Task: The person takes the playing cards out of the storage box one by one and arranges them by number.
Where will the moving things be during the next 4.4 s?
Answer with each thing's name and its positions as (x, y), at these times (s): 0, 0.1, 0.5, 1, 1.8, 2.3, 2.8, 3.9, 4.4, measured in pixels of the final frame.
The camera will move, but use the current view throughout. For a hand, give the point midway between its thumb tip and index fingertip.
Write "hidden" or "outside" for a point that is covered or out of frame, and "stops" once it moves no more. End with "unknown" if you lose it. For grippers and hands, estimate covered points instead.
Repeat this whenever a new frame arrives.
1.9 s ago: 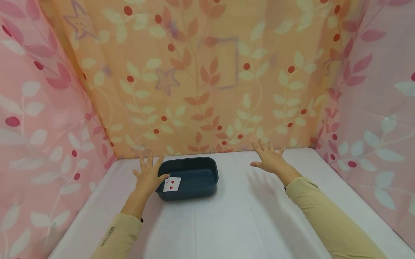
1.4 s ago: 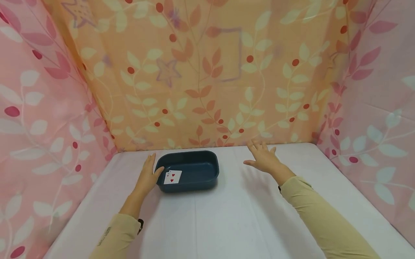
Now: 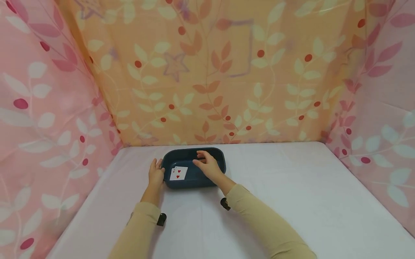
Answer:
three of hearts playing card: (178, 176) (178, 176) (178, 176) (178, 176) (178, 175) (178, 175) (175, 173) (199, 155) (217, 154)
right hand: (194, 156) (190, 158) (179, 167) (179, 172) (180, 175) (180, 175) (176, 170) (202, 150) (221, 149)

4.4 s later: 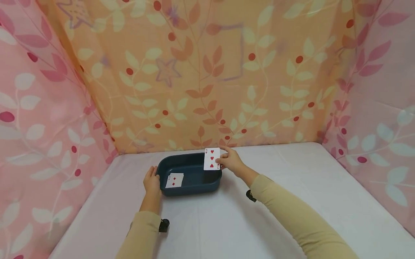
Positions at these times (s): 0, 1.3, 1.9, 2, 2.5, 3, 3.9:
three of hearts playing card: (212, 159) (233, 158) (235, 160) (234, 160) (233, 163) stops
right hand: (216, 153) (238, 156) (241, 160) (241, 162) (239, 163) (243, 161) (225, 153)

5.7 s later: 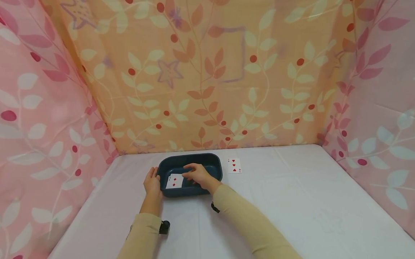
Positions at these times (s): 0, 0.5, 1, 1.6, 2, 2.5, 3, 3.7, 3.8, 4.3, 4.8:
three of diamonds playing card: (174, 183) (174, 183) (174, 184) (172, 183) (173, 179) (182, 173) (196, 169) (212, 168) (213, 168) (222, 166) (231, 164)
right hand: (182, 172) (176, 180) (176, 183) (174, 180) (173, 173) (185, 166) (199, 162) (215, 161) (217, 161) (226, 159) (235, 158)

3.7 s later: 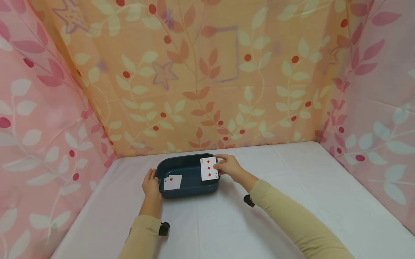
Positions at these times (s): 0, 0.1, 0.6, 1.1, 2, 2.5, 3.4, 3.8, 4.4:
three of diamonds playing card: (209, 168) (211, 168) (219, 166) (228, 164) (246, 162) (252, 163) stops
right hand: (213, 162) (214, 162) (223, 159) (232, 158) (254, 159) (259, 161) stops

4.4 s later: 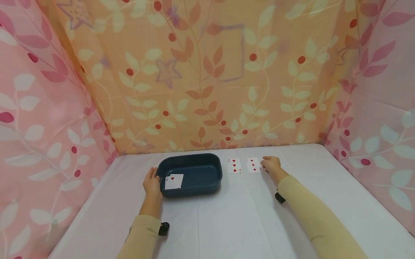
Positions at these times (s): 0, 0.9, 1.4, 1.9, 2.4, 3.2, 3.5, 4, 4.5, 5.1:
right hand: (262, 161) (251, 158) (239, 157) (224, 159) (211, 163) (188, 172) (180, 178) (175, 180) stops

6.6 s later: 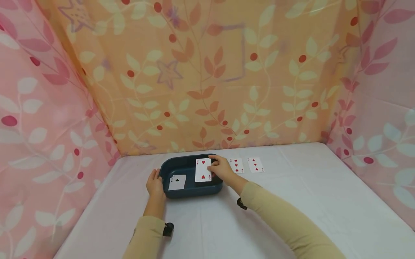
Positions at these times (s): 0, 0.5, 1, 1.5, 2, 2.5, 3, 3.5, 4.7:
two of hearts playing card: (203, 170) (214, 169) (220, 170) (230, 171) (239, 176) (243, 180) (242, 183) stops
right hand: (207, 163) (217, 161) (225, 162) (235, 165) (244, 169) (248, 174) (248, 178) (246, 181) (251, 181)

